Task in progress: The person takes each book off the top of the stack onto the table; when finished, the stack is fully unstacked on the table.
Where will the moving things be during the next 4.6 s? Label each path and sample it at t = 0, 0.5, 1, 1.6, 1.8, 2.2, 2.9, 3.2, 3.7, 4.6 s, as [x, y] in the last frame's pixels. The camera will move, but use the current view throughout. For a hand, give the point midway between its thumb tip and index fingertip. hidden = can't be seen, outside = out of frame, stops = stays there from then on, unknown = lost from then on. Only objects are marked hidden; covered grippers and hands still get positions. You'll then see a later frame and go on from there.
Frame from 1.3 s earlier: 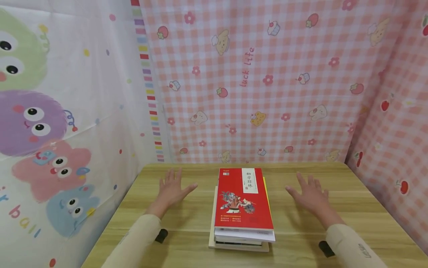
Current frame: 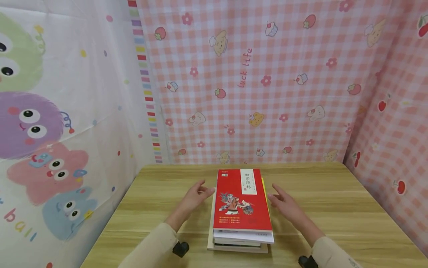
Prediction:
red book with white title strip: [241, 199] [241, 199] [242, 199] [236, 201] [235, 200] [232, 198] [208, 184] [195, 175] [190, 179] [193, 185]
left hand: [209, 182] [217, 191] [219, 194] [216, 196] [215, 198] [211, 192] [189, 181] [178, 175] [175, 177] [178, 182]
right hand: [266, 187] [262, 191] [260, 192] stops

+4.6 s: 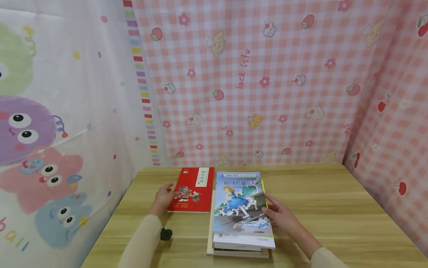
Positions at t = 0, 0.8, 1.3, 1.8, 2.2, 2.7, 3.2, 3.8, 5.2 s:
blue fairy-tale book with girl in blue dress: [242, 206] [242, 206] [242, 206] [242, 206] [242, 206] [239, 204] [234, 203] [230, 201] [167, 181]
left hand: [176, 185] [189, 182] [208, 188] [217, 198] [217, 199] [216, 200] [211, 203] [209, 202] [151, 185]

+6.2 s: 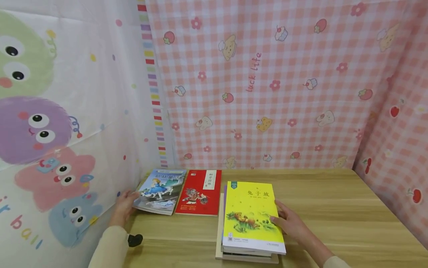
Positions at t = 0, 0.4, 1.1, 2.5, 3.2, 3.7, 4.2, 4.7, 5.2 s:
yellow book with rabbit and garden picture: [252, 214] [252, 214] [252, 214] [237, 217] [229, 218] [209, 221] [194, 238] [191, 245] [193, 246]
left hand: [137, 188] [146, 184] [176, 183] [215, 208] [207, 206] [187, 212] [170, 232] [168, 241] [167, 245]

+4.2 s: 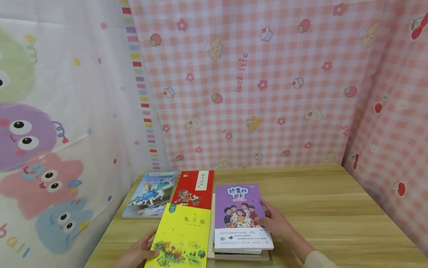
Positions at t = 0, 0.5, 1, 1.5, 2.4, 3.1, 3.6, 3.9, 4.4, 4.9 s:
yellow book with rabbit and garden picture: [181, 239] [178, 246] [180, 247] [182, 251] stops
purple book with group of children: [241, 214] [241, 214] [241, 214] [241, 214] [241, 214] [236, 215] [221, 214] [220, 213] [216, 211] [202, 209]
left hand: [162, 233] [160, 243] [159, 246] [162, 230] [195, 207] [216, 205] [204, 201] [203, 202] [198, 198] [184, 196]

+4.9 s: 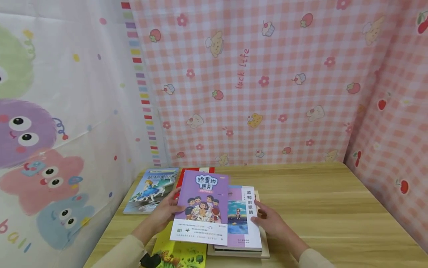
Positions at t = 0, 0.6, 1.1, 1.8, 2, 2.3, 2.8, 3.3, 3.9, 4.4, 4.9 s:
purple book with group of children: [202, 206] [175, 220] [135, 238] [130, 241] stops
lavender and white book with whale picture: [239, 216] [239, 216] [239, 216] [239, 216] [239, 216] [239, 216] [236, 219] [236, 219] [244, 218] [253, 206] [275, 183]
light blue and white book with field picture: hidden hidden hidden hidden hidden hidden hidden hidden [223, 222] [227, 214] [237, 214]
left hand: [185, 193] [159, 205] [121, 231] [115, 234] unknown
right hand: [251, 205] [251, 205] [251, 205] [251, 205] [251, 205] [251, 204] [250, 206] [251, 210] [260, 211] [267, 199] [285, 180]

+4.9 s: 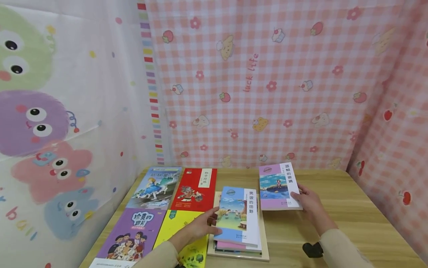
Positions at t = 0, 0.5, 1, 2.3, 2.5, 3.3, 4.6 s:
light blue and white book with field picture: [239, 216] [238, 216] [238, 216] [245, 216] [245, 216] [247, 214] [276, 190]

